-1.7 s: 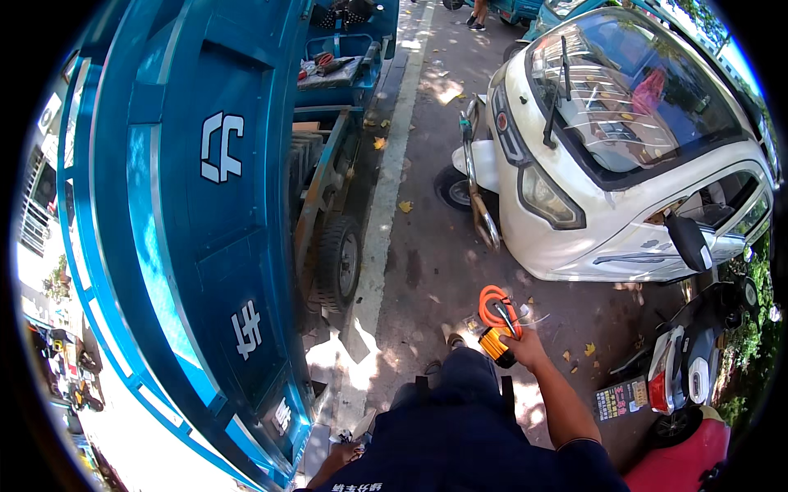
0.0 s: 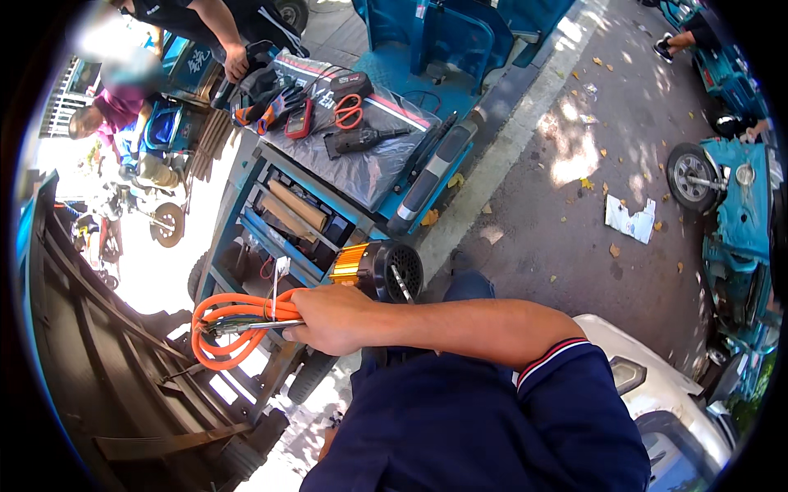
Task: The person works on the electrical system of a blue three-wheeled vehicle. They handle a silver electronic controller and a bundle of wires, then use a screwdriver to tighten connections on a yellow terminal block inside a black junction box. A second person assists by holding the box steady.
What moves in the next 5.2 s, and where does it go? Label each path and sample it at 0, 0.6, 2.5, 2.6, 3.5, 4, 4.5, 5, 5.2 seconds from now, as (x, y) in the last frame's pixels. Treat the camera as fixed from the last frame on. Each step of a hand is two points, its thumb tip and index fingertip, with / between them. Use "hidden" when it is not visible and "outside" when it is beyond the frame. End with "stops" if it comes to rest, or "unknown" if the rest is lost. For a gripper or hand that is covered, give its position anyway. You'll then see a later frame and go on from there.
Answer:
gold electric motor with orange cable: (367, 271) (240, 145) (348, 145) (348, 147) (302, 102) stops
silver controller with wire bundle: hidden (401, 391) (386, 313) (388, 318) (403, 318) (275, 288) (259, 160) (267, 82) (300, 66)
T-handle socket wrench: (261, 325) (239, 228) (341, 126) (340, 127) (354, 137) (334, 192) (330, 153) (352, 70) (372, 48)
left hand: (342, 412)/(339, 413) (405, 410)/(403, 413) (394, 352)/(398, 355) (395, 352)/(398, 357) (395, 346)/(394, 347) (277, 343)/(263, 351) (164, 223)/(158, 245) (224, 74)/(195, 86) (220, 65)/(217, 73)
right hand: (290, 337)/(299, 314) (260, 219)/(274, 211) (353, 137)/(359, 117) (353, 138)/(358, 117) (361, 140)/(368, 130) (337, 200)/(339, 193) (333, 174)/(311, 139) (341, 102)/(311, 64) (364, 92)/(341, 63)

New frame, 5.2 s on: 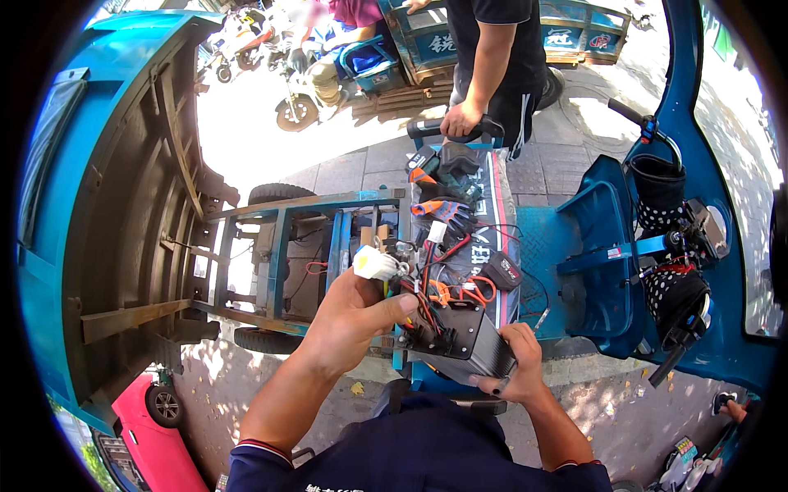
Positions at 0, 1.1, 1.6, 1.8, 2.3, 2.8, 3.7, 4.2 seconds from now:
silver controller with wire bundle: (461, 343) (445, 381) (463, 390) (462, 397) (463, 388) (454, 399) (445, 387) (473, 354)
T-handle socket wrench: (521, 353) (514, 376) (524, 400) (520, 409) (523, 406) (513, 392) (437, 412) (522, 283)
left hand: (408, 303)/(405, 274) (410, 306)/(398, 289) (402, 320)/(408, 297) (401, 336)/(409, 317) (367, 314)/(382, 301) (390, 350)/(404, 324) (408, 319)/(411, 300) (401, 297)/(416, 299)
right hand: (475, 374)/(495, 334) (467, 408)/(488, 363) (475, 417)/(499, 378) (478, 420)/(497, 381) (478, 413)/(502, 377) (475, 409)/(484, 364) (438, 377)/(441, 361) (500, 293)/(491, 297)

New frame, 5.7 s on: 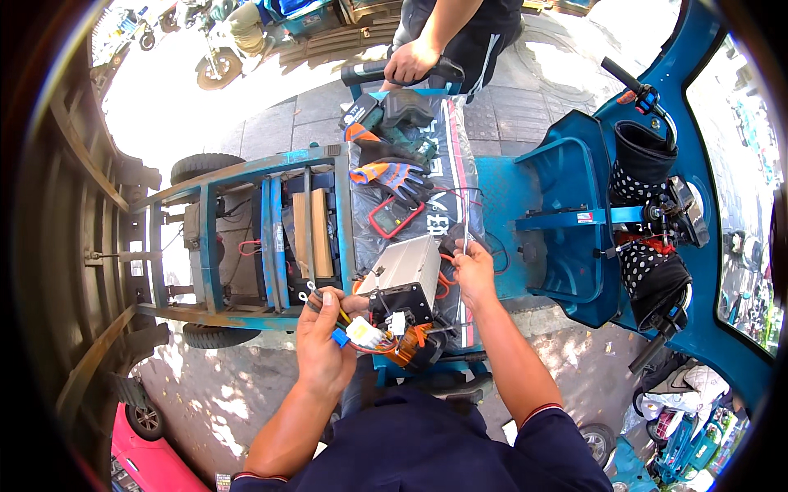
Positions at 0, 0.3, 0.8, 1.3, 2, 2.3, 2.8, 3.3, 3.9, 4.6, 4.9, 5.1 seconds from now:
silver controller with wire bundle: (403, 280) (399, 279) (395, 277) (389, 273) (388, 274) (391, 278) (429, 263) (426, 158) (420, 159) stops
T-handle socket wrench: (465, 234) (447, 229) (439, 247) stops
left hand: (324, 293)/(338, 295) (319, 289)/(333, 290) (326, 291)/(338, 294) (326, 291)/(338, 294) (326, 281)/(340, 283) (318, 284)/(333, 286) (363, 236)/(381, 243) (282, 235)/(296, 229) (317, 422)/(315, 424) (322, 426)/(317, 424) (316, 435)/(310, 431) (306, 429)/(302, 426)
right hand: (455, 253)/(455, 242) (449, 263)/(459, 249) (406, 223)/(404, 213) (408, 212)/(405, 209) (403, 216)/(400, 213) (411, 224)/(402, 214) (430, 291)/(433, 233) (417, 173)/(417, 119) (404, 151)/(409, 120) (442, 357)/(443, 335) (447, 350)/(453, 329) (455, 364)/(461, 350)

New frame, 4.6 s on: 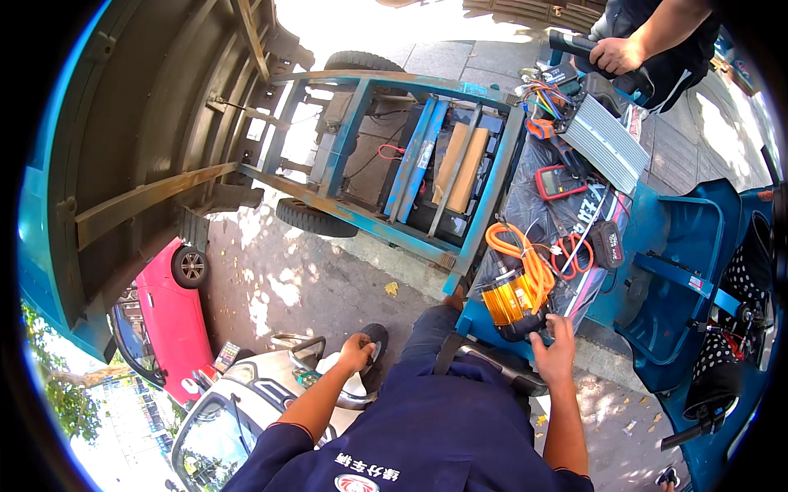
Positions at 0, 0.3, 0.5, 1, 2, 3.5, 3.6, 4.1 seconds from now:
T-handle socket wrench: (584, 239) (584, 239) (584, 239) (584, 239) (596, 235) (427, 182) (419, 180) (364, 172)
left hand: (373, 345)/(369, 341) (361, 351)/(357, 345) (354, 341)/(352, 336) (326, 309)/(325, 304) (333, 297)/(332, 291) (350, 211)/(349, 207) (348, 203)/(346, 200) (324, 121)/(324, 122)
right hand: (536, 336)/(550, 315) (546, 331)/(562, 314) (546, 348)/(559, 338) (509, 327)/(513, 324) (582, 277)/(590, 272) (447, 233)/(459, 231) (438, 227)/(450, 226) (371, 205)/(381, 203)

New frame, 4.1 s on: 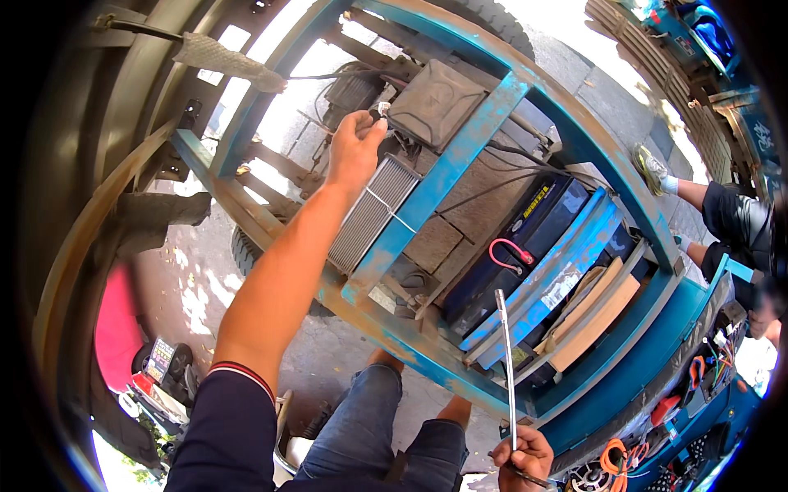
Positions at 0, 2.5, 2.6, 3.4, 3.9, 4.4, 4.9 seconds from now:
T-handle socket wrench: (508, 369) (682, 324) (678, 312) (641, 395) (641, 382) (605, 187) (470, 70)
black junction box lid: (435, 106) (501, 117) (490, 108) (447, 97) (422, 92) (456, 100) (462, 109)
left hand: (384, 126)/(372, 120) (408, 137)/(403, 125) (415, 139)/(408, 126) (358, 121)/(354, 111) (369, 119)/(367, 110) (422, 168)/(410, 148) (422, 168)/(410, 143)
right hand: (522, 454)/(520, 427) (651, 425)/(658, 399) (652, 426)/(660, 400) (587, 426)/(595, 405) (593, 444)/(598, 422) (670, 356)/(674, 316) (579, 123)/(567, 103)

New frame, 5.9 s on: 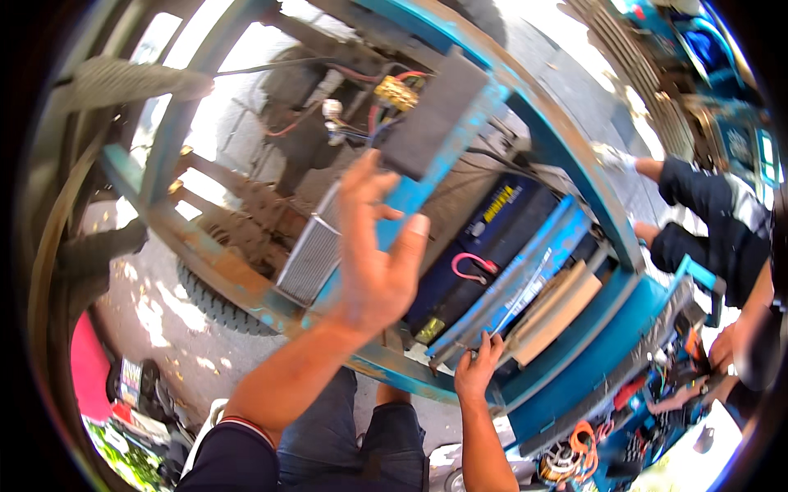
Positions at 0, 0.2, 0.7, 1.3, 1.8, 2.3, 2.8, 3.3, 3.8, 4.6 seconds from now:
T-handle socket wrench: (490, 338) (476, 338) (512, 300) (527, 303) (623, 87) (477, 68) (483, 67) (490, 71) (489, 51) (445, 59)
black junction box lid: (436, 114) (437, 119) (456, 137) (460, 140) (448, 137) stops
left hand: (412, 216)/(392, 176) (426, 227)/(404, 212) (436, 243)/(418, 234) (434, 238)/(418, 220) (418, 227)/(409, 208) (398, 170)/(369, 139) (408, 104)/(389, 99) (385, 96)/(391, 97) (405, 121)/(397, 101) (406, 120)/(396, 101)
right hand: (471, 351)/(486, 334) (468, 346)/(481, 329) (478, 338)/(490, 330) (496, 342)/(505, 338) (738, 214)/(670, 123) (570, 80)/(570, 71) (588, 84)/(584, 79) (600, 105)/(598, 98) (585, 33)/(580, 39) (507, 21)/(503, 34)

